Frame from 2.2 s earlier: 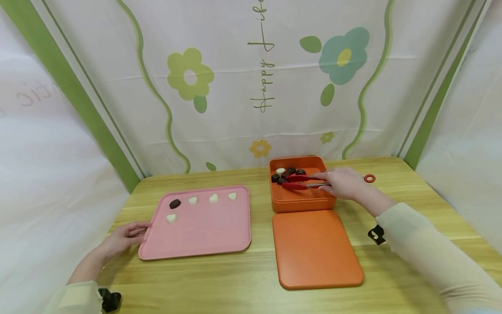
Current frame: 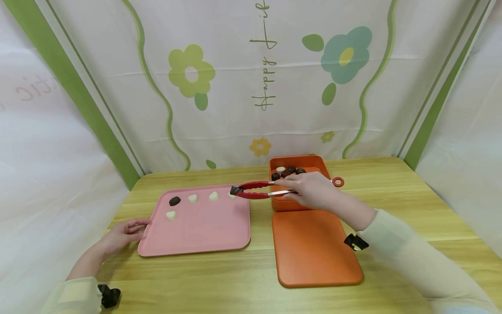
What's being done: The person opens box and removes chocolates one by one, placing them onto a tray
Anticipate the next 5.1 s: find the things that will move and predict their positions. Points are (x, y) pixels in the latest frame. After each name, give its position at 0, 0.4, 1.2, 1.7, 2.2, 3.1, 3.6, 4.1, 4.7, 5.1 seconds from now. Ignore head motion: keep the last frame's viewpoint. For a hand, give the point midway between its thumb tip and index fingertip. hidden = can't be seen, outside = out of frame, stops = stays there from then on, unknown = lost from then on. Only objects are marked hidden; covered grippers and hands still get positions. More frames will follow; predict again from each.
red-tipped metal tongs: (274, 189) (261, 193) (243, 197) (229, 200) (221, 203) (228, 199) (257, 189) (290, 187) (325, 179) (332, 178)
dark rectangular chocolate: (235, 191) (223, 196) (210, 203) (196, 208) (190, 213) stops
right hand: (280, 192) (265, 194) (246, 199) (232, 203) (223, 207) (228, 199) (260, 192) (294, 190) (331, 184) (336, 181)

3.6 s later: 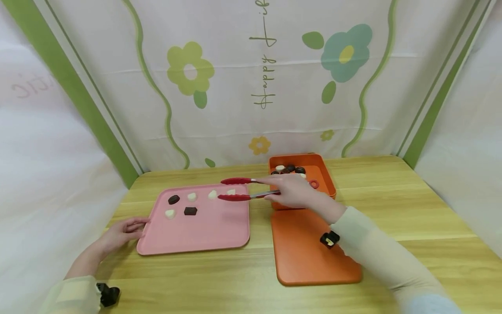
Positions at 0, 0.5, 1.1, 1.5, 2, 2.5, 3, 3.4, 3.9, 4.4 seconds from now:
red-tipped metal tongs: (256, 188) (289, 185) (325, 178) (332, 177) (330, 177) (328, 178) (327, 180) (326, 180) (328, 177) (319, 180)
white oval chocolate: (302, 175) (302, 175) (302, 175) (302, 175) (302, 175) (302, 175) (298, 180) (296, 179) (293, 174) (279, 176)
right hand: (259, 191) (293, 189) (330, 183) (335, 180) (335, 180) (333, 181) (332, 183) (332, 184) (333, 182) (324, 185)

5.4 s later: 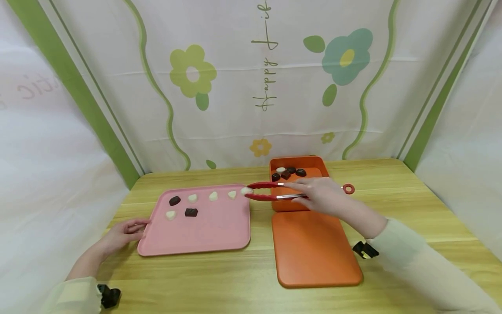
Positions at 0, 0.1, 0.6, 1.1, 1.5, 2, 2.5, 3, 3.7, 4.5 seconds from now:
red-tipped metal tongs: (284, 191) (282, 192) (264, 195) (249, 198) (244, 201) (241, 202) (248, 201) (275, 199) (312, 188) (322, 175)
white oval chocolate: (246, 191) (245, 192) (230, 198) (218, 203) (215, 209) stops
right hand: (289, 195) (287, 196) (268, 198) (251, 200) (246, 204) (242, 205) (250, 204) (279, 203) (316, 193) (326, 179)

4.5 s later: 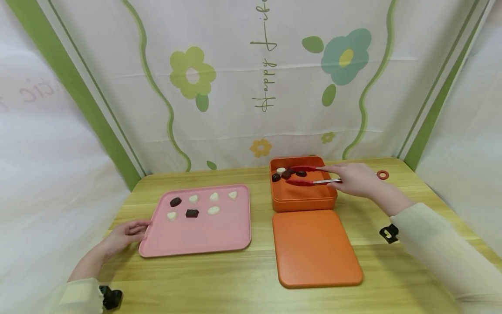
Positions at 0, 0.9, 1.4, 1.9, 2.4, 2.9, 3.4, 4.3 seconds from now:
red-tipped metal tongs: (322, 175) (314, 176) (313, 175) (314, 175) (320, 174) (323, 175) (316, 177) (285, 185)
brown square chocolate: (286, 174) (286, 174) (286, 174) (287, 173) (288, 172) (287, 172) (279, 173) (249, 185)
right hand: (326, 179) (316, 178) (316, 177) (317, 177) (325, 177) (328, 179) (321, 181) (291, 189)

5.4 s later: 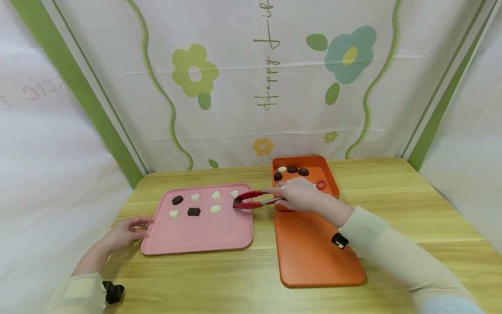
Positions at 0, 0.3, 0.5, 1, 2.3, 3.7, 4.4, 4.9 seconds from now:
red-tipped metal tongs: (267, 197) (266, 200) (266, 199) (271, 196) (327, 177) stops
right hand: (270, 200) (270, 202) (268, 202) (274, 200) (333, 182) (332, 176) stops

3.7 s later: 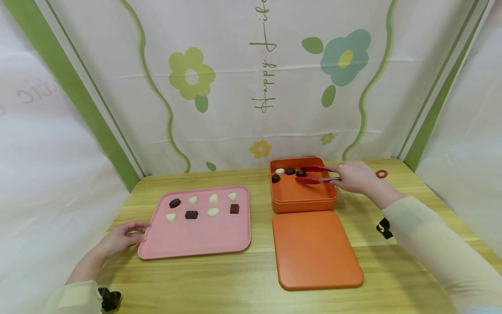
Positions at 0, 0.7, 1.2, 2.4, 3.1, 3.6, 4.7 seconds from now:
red-tipped metal tongs: (327, 174) (325, 176) (324, 177) (304, 185) (268, 199) (243, 207) (197, 227)
dark oval chocolate: (300, 174) (299, 175) (295, 172) (266, 182) (231, 202) (208, 212) (167, 237)
right hand: (329, 177) (329, 179) (329, 179) (310, 191) (272, 203) (244, 210) (197, 230)

